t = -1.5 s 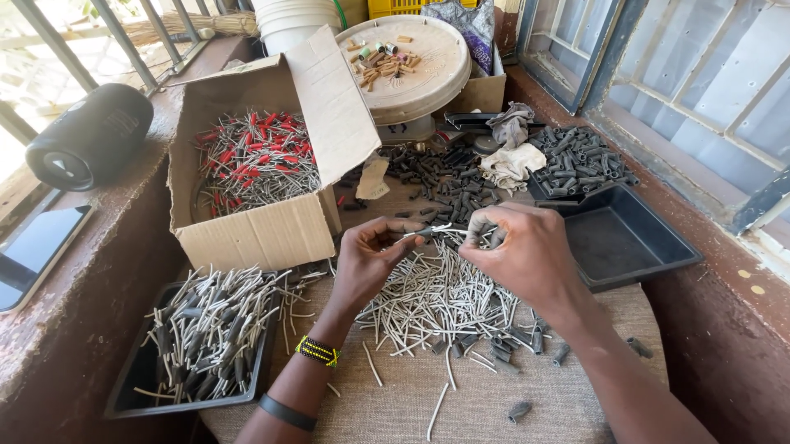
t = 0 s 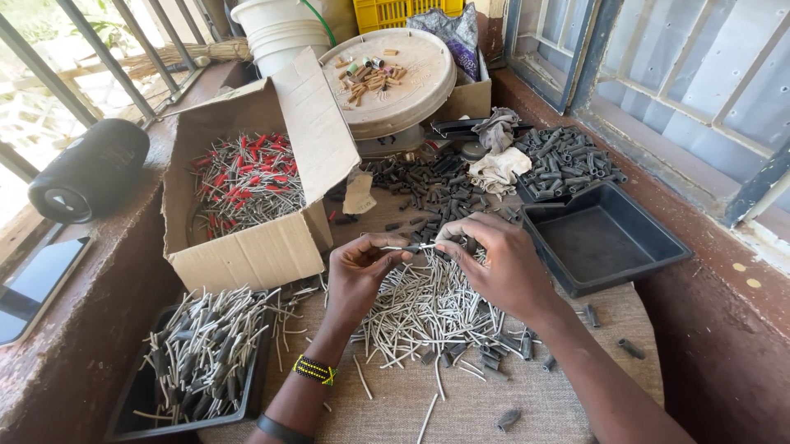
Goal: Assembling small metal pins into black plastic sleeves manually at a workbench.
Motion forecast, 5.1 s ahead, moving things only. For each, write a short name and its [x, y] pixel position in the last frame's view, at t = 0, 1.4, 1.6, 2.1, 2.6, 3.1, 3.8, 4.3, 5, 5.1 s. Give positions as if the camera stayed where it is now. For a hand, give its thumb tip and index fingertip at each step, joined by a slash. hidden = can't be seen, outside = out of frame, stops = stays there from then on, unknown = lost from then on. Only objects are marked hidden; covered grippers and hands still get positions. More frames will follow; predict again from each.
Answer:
handful of black sleeves: [467, 245] hidden hidden hidden hidden hidden [460, 243] [462, 219] [464, 225] [466, 227]
left hand: [412, 256]/[407, 243] [184, 349]/[177, 346] [104, 320]/[136, 315] [446, 264]/[462, 253] [431, 259]/[437, 249] [405, 269]/[429, 258] [413, 239]/[415, 229] [397, 229]/[403, 222] stops
right hand: [444, 244]/[441, 238] [439, 259]/[440, 249] [454, 260]/[461, 248] [539, 211]/[524, 228] [544, 216]/[512, 226] [482, 241]/[484, 266] [450, 269]/[448, 246] [435, 221]/[428, 218] stops

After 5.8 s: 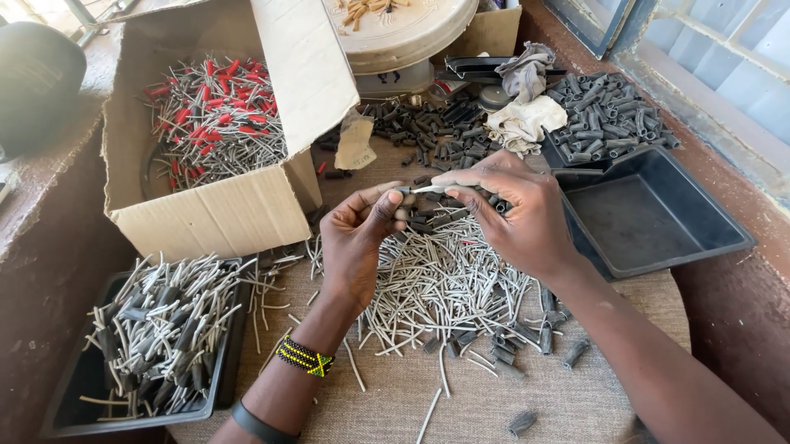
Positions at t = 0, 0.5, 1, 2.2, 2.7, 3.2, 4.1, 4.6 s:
black plastic sleeve: [402, 191] [404, 192] [409, 195] [401, 194] [402, 194] [409, 199] [421, 211] [409, 204]
handful of black sleeves: [497, 203] [491, 207] hidden [470, 222] [475, 199] [493, 205] [487, 204] [474, 220]
thin metal pin: [426, 189] [424, 187] [396, 195] [392, 194] [392, 193] hidden hidden hidden
left hand: [399, 194]/[399, 182] [402, 196]/[402, 183] [407, 200]/[404, 188] [399, 198]/[399, 185] [397, 196]/[399, 186] [407, 199]/[407, 193] [421, 214]/[421, 201] [406, 205]/[411, 196]
right hand: [450, 184]/[435, 177] [455, 185]/[444, 183] [437, 203]/[415, 185] [460, 235]/[452, 215] [461, 212]/[454, 208] [445, 197]/[446, 193] [437, 205]/[437, 199] [454, 230]/[447, 231]

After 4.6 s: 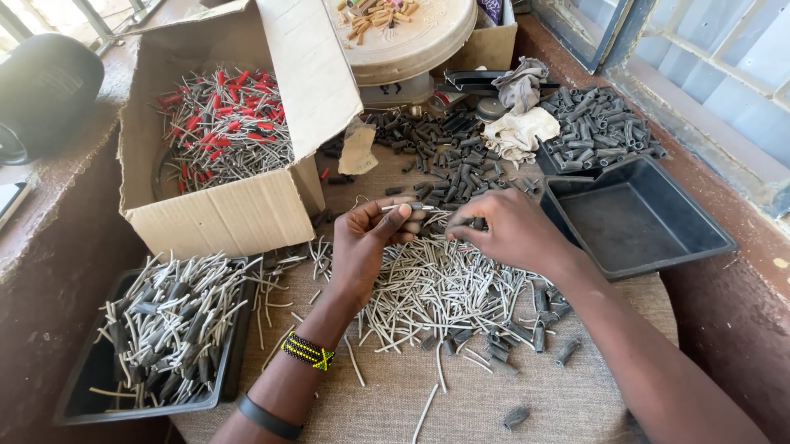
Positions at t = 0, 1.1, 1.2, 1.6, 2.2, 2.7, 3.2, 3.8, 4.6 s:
black plastic sleeve: [412, 207] [409, 200] [410, 202] [412, 200] [432, 212] [435, 203] [423, 211] [419, 214] hidden
handful of black sleeves: [474, 223] [500, 193] [499, 194] [489, 203] [482, 213] [483, 211] hidden hidden hidden
left hand: [410, 208]/[414, 199] [403, 204]/[408, 192] [406, 206]/[410, 193] [402, 203]/[417, 194] [412, 212]/[430, 204] [414, 207]/[428, 188] [420, 214]/[428, 205] [411, 219]/[417, 206] [133, 325]/[127, 315]
right hand: [454, 232]/[448, 234] [456, 181]/[455, 176] [452, 186]/[453, 180] [444, 196]/[441, 186] [441, 215]/[436, 203] [442, 205]/[438, 194] [438, 208]/[436, 198] [437, 217]/[440, 189] [435, 230]/[427, 215]

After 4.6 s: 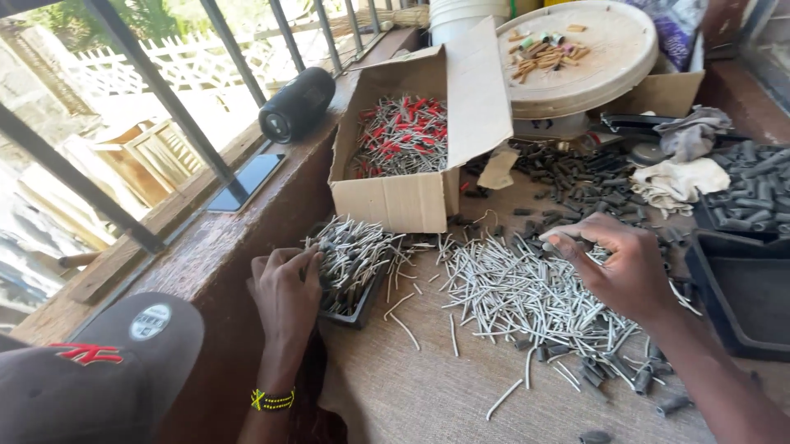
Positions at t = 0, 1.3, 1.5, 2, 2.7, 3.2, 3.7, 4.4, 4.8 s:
black plastic sleeve: hidden hidden [532, 218] [538, 222] [553, 227] [541, 218] [542, 220] [549, 227] [539, 220]
thin metal pin: hidden hidden hidden [568, 235] [569, 225] [557, 218] [556, 219] hidden hidden
left hand: [320, 257]/[317, 250] [544, 218]/[532, 213] [529, 219]/[525, 210] [539, 220]/[539, 211] [551, 228]/[550, 218] [540, 221]/[536, 210] [538, 222]/[535, 213] [543, 228]/[541, 221] [534, 220]/[533, 213]
right hand: [556, 246]/[552, 234] [575, 261]/[564, 256] [570, 268]/[565, 266] [568, 239]/[565, 231] [572, 223]/[568, 218] [569, 263]/[558, 264] [579, 227]/[580, 223] [572, 236]/[572, 225] [584, 260]/[582, 255]

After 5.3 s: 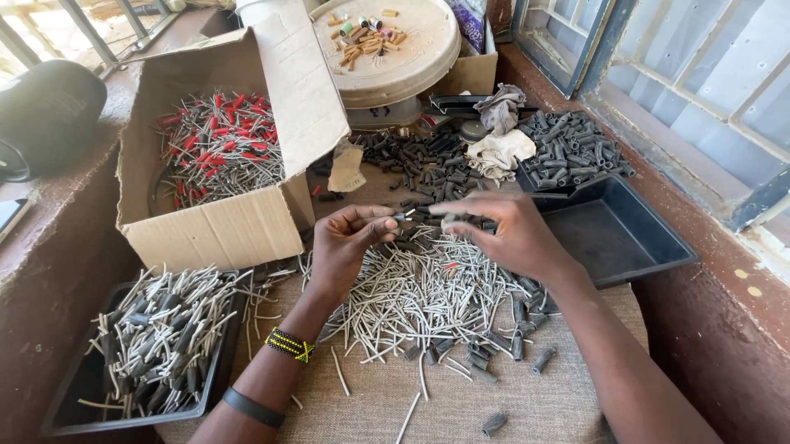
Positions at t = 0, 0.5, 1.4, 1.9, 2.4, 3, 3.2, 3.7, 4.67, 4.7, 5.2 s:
black plastic sleeve: [399, 217] [405, 222] [400, 216] [399, 219] [400, 220] [407, 223] [407, 223] [413, 225] [403, 219] [404, 218] [411, 224]
handful of black sleeves: hidden [486, 219] hidden hidden [492, 213] [485, 227] [479, 229] [476, 230] [489, 223] [489, 223] [473, 230]
thin metal pin: hidden [429, 217] [414, 212] hidden hidden hidden hidden hidden hidden hidden hidden
thin metal pin: hidden hidden hidden hidden [438, 204] [426, 220] [421, 222] [424, 224] hidden hidden hidden
left hand: [395, 221]/[391, 211] [401, 227]/[397, 215] [395, 220]/[393, 210] [392, 220]/[394, 210] [395, 222]/[397, 211] [403, 226]/[401, 216] [402, 226]/[400, 217] [409, 226]/[407, 217] [395, 216]/[402, 209] [396, 217]/[402, 209] [403, 222]/[408, 214]
right hand: [447, 229]/[433, 213] [446, 216]/[439, 210] [454, 251]/[451, 240] [459, 247]/[451, 233] [456, 203]/[451, 195] [441, 216]/[436, 209] [434, 223]/[431, 217] [434, 224]/[424, 216] [446, 219]/[447, 207] [444, 219]/[446, 207] [439, 221]/[438, 207]

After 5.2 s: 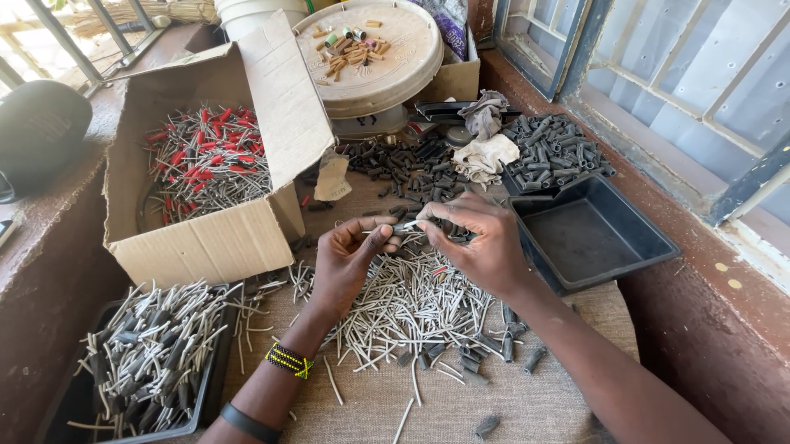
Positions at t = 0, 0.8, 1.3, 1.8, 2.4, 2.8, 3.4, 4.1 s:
black plastic sleeve: [397, 229] [392, 222] [126, 297] hidden hidden hidden hidden hidden
left hand: [389, 228]/[394, 220] [395, 229]/[384, 213] [147, 299]/[127, 294] [122, 285]/[130, 283] [341, 256]/[351, 250] [350, 239]/[361, 231] [370, 250]/[363, 249] [364, 249]/[352, 238]
right hand: [424, 226]/[422, 212] [419, 228]/[419, 208] [420, 240]/[417, 237] [420, 236]/[416, 236] [439, 207]/[432, 205] [409, 299]/[410, 265] [434, 257]/[423, 247] [425, 248]/[422, 249]

